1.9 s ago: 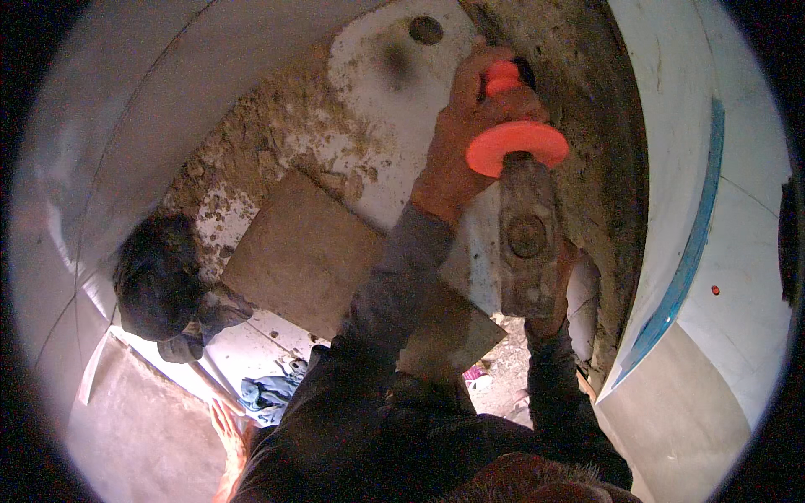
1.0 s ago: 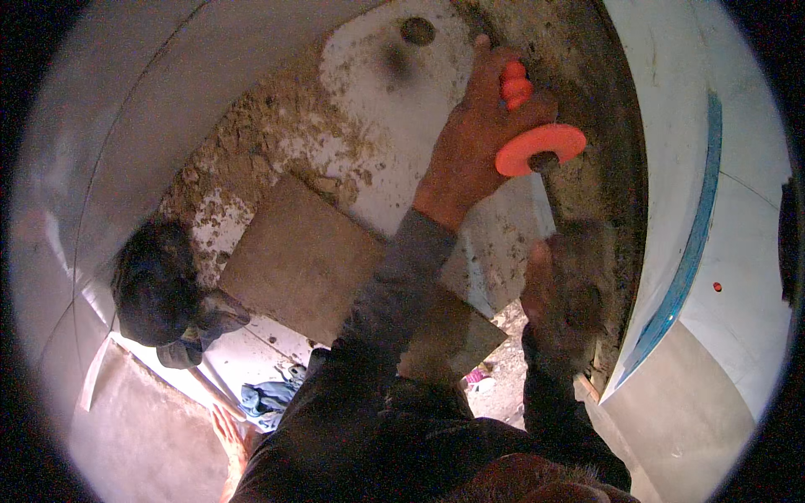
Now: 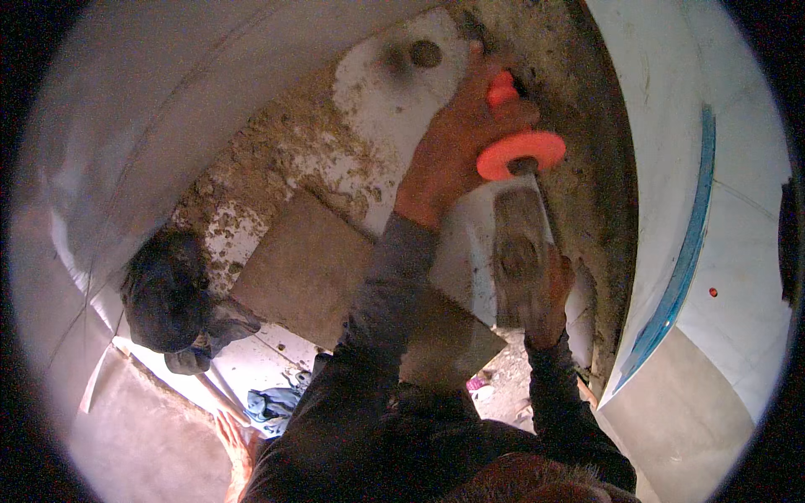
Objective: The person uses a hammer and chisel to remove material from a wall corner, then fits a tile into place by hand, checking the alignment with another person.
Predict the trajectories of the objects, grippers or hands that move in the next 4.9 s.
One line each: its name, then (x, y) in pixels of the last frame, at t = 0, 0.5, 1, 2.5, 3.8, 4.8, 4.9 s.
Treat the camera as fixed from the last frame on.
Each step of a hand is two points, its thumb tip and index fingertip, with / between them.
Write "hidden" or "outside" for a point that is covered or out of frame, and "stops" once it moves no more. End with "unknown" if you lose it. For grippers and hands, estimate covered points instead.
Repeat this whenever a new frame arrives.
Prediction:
chisel with orange hand guard: (517, 143) (521, 131) (456, 110) (470, 116) (490, 196) (502, 185) (518, 191)
club hammer with wooden handle: (521, 260) (566, 343) (508, 211) (477, 260) (434, 437) (462, 405) (466, 444)
left hand: (530, 154)/(531, 118) (534, 146)/(532, 106) (505, 116)/(501, 79) (505, 113)/(503, 96) (531, 177)/(529, 173) (537, 168)/(540, 159) (544, 175)/(547, 170)
right hand: (522, 272)/(531, 238) (545, 288)/(545, 266) (520, 258)/(530, 233) (501, 273)/(519, 255) (497, 400)/(524, 377) (512, 385)/(534, 372) (518, 375)/(541, 367)

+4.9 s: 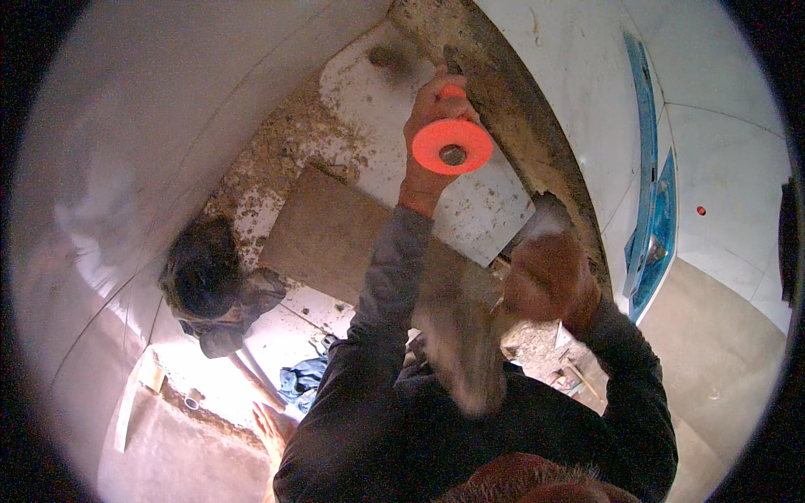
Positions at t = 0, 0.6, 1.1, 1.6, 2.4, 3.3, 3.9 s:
chisel with orange hand guard: (452, 136) (442, 132) (465, 173) (478, 168) (455, 136) (455, 127) (415, 134)
club hammer with wooden handle: (468, 346) (467, 290) (501, 298) (510, 294) (471, 237) (560, 215) (487, 296)
left hand: (467, 120)/(468, 115) (469, 119)/(454, 90) (483, 154)/(480, 139) (498, 157)/(495, 143) (475, 125)/(474, 116) (470, 132)/(462, 110) (459, 115)/(456, 115)
right hand: (490, 268)/(511, 262) (504, 258)/(509, 237) (509, 300)/(525, 267) (525, 265)/(540, 236) (510, 261)/(524, 244) (544, 229)/(560, 200) (510, 307)/(525, 264)

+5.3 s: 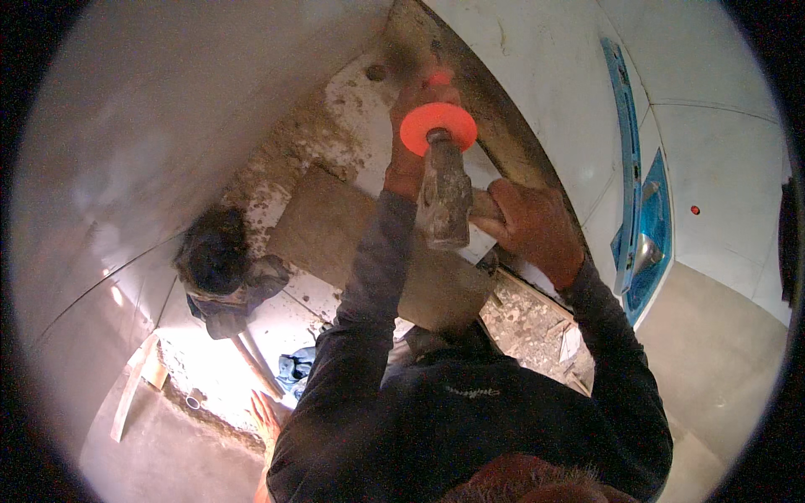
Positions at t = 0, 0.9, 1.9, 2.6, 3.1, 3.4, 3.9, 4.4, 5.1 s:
chisel with orange hand guard: (438, 118) (435, 134) (410, 115) (390, 131) (389, 121) (397, 120) (387, 138) (378, 118) (415, 151)
club hammer with wooden handle: (453, 196) (483, 243) (437, 161) (438, 258) (389, 179) (395, 319) (414, 257) (376, 211) (482, 255)
left hand: (440, 107)/(439, 96) (456, 125)/(448, 111) (434, 126)/(427, 119) (428, 118)/(418, 113) (425, 118)/(415, 108) (432, 141)/(423, 128) (419, 125)/(413, 113) (419, 136)/(414, 125) (455, 128)/(450, 125)
right hand: (476, 224)/(492, 196) (498, 245)/(496, 215) (480, 196)/(482, 174) (465, 252)/(474, 212) (421, 209)/(442, 184) (441, 237)/(461, 210) (449, 269)/(465, 236) (419, 230)/(441, 203) (489, 275)/(514, 235)

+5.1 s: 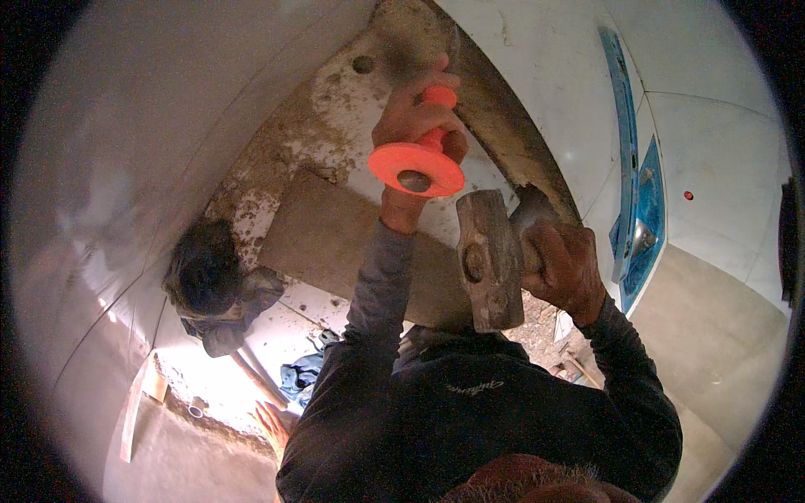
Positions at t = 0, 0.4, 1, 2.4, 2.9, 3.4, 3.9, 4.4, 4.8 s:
chisel with orange hand guard: (421, 153) (429, 151) (435, 129) (487, 135) (407, 161) (406, 132) (396, 166) (379, 107) (396, 104)
club hammer with wooden handle: (493, 260) (484, 314) (462, 210) (522, 317) (540, 248) (432, 398) (496, 300) (420, 281) (365, 225)
left hand: (463, 128)/(460, 126) (467, 129)/(468, 120) (475, 117)/(462, 104) (507, 115)/(500, 106) (447, 132)/(435, 112) (448, 111)/(439, 97) (432, 128)/(420, 111) (416, 84)/(410, 74) (435, 93)/(426, 81)
right hand: (501, 281)/(525, 239) (502, 306)/(521, 271) (507, 250)/(523, 236) (548, 243)/(556, 237) (543, 274)/(555, 243) (488, 340)/(492, 299) (523, 308)/(543, 265) (473, 285)/(492, 226) (444, 237)/(463, 202)

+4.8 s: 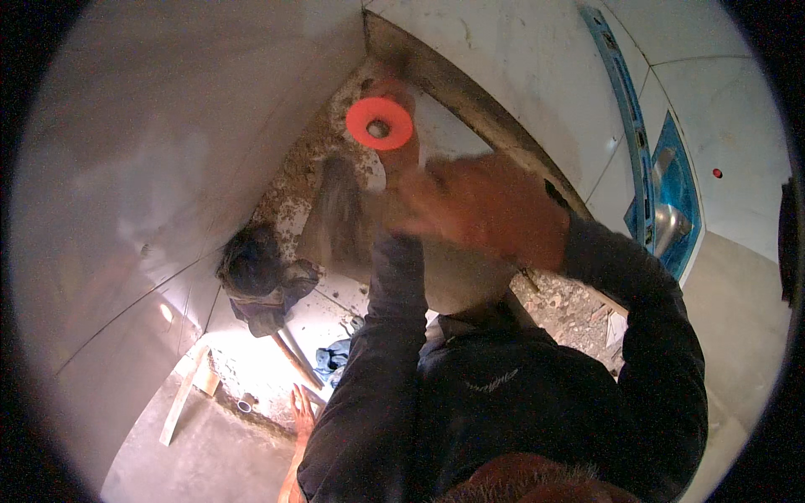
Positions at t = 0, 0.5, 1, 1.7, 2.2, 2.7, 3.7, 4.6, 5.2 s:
chisel with orange hand guard: (380, 118) (402, 111) (393, 98) (365, 178) (355, 305) (321, 303) (323, 304) (319, 314) (319, 312)
club hammer with wooden handle: (350, 214) (410, 306) (419, 151) (473, 244) (345, 273) (322, 319) (324, 316) (320, 325) (320, 325)
left hand: (411, 104)/(402, 95) (421, 116)/(409, 102) (414, 106)/(401, 92) (366, 162)/(345, 148) (353, 322)/(333, 310) (331, 328)/(329, 320) (331, 317)/(319, 313) (328, 324)/(312, 322) (331, 319)/(313, 316)
right hand: (415, 220)/(430, 190) (457, 248)/(474, 214) (454, 181)/(472, 155) (487, 266)/(504, 232) (373, 307)/(377, 291) (378, 224)/(371, 210) (353, 80)/(362, 70) (367, 78)/(375, 72) (363, 87)/(369, 71)

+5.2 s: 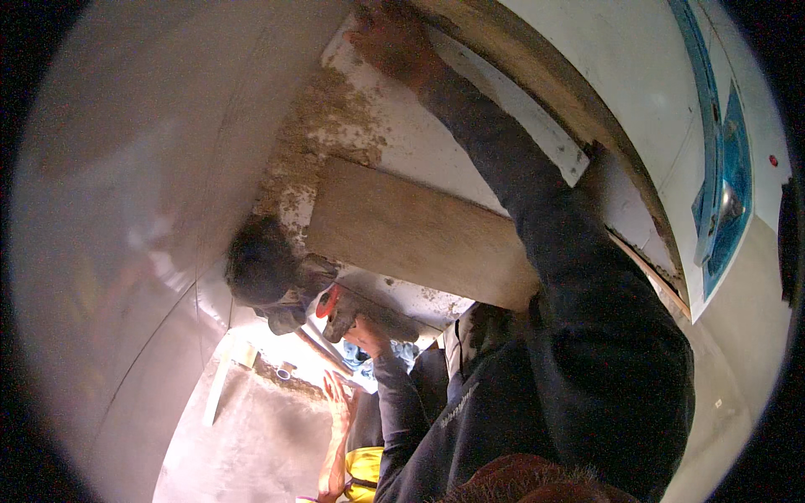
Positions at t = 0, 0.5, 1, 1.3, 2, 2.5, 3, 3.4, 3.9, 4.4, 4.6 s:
chisel with orange hand guard: (343, 307) (345, 309) (345, 306) (341, 312) (322, 327) (327, 324) (330, 340) stops
club hammer with wooden handle: (346, 319) (346, 319) (346, 315) (343, 317) (325, 318) (328, 316) (333, 327) stops
long rectangular tile: (421, 235) (421, 235) (421, 235) (421, 235) (422, 227) (427, 229) (445, 238) (471, 178) (483, 99) (499, 78) (510, 84)
left hand: (359, 305)/(339, 303) (352, 309)/(341, 298) (358, 302)/(342, 294) (349, 306)/(339, 291) (336, 313)/(315, 307) (356, 312)/(328, 321) (390, 272)/(396, 266) (433, 202)/(424, 186) (430, 56)/(423, 57) (416, 17)/(370, 13) (438, 1)/outside
right hand: (359, 41)/(363, 21) (440, 102)/(445, 72) (319, 78)/(341, 36) (284, 184)/(275, 150) (549, 231)/(535, 228) (555, 244)/(531, 240) (581, 234)/(560, 224) (602, 219)/(576, 211) (564, 204)/(573, 181) (577, 183)/(565, 172) (592, 167)/(587, 163)

